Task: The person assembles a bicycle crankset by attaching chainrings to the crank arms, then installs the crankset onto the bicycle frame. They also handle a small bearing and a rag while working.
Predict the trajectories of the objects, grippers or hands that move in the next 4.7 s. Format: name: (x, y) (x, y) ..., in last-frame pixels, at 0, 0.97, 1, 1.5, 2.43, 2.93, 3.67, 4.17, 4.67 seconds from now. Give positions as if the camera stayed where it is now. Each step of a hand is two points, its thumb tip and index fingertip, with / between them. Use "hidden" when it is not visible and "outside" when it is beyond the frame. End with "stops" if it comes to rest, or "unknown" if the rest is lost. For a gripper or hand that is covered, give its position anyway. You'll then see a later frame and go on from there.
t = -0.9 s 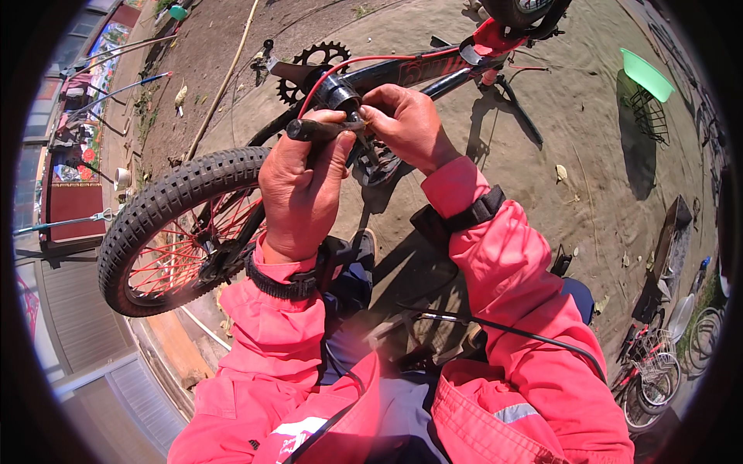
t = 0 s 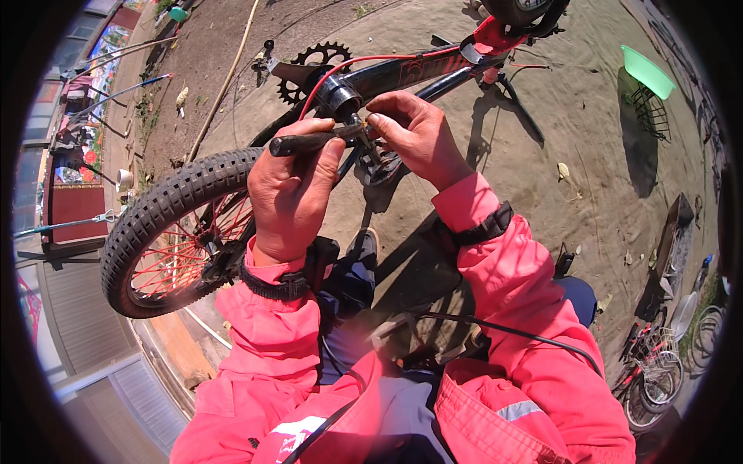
black bicycle crank arm: (313, 140) (320, 127) (321, 127) (317, 134) stops
right hand: (371, 115)/(367, 108) (376, 132)/(358, 112) (375, 132)/(358, 112) (372, 128)/(362, 116) (372, 115)/(366, 108) (369, 109)/(363, 107) (363, 111)/(361, 105) stops

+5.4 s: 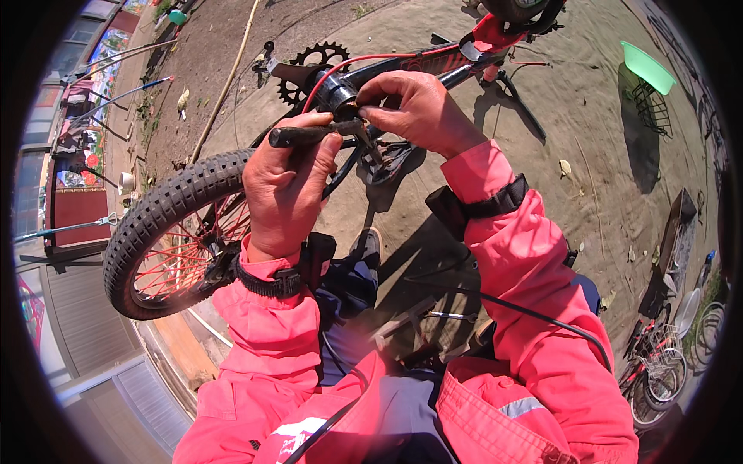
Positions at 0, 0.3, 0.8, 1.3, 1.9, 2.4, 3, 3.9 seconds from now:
black bicycle crank arm: (311, 135) (309, 132) (309, 132) (310, 132) (311, 131) (311, 131) (318, 127) (318, 106)
left hand: (337, 143)/(329, 118) (335, 141)/(327, 116) (334, 142)/(326, 116) (335, 142)/(326, 115) (336, 142)/(327, 116) (332, 141)/(326, 114) (340, 138)/(327, 109) (384, 216)/(379, 192)
right hand: (368, 111)/(362, 99) (369, 111)/(363, 96) (366, 105)/(371, 89) (362, 107)/(364, 91) (346, 123)/(356, 107) (343, 127)/(355, 113) (370, 141)/(385, 114) (650, 194)/(654, 164)

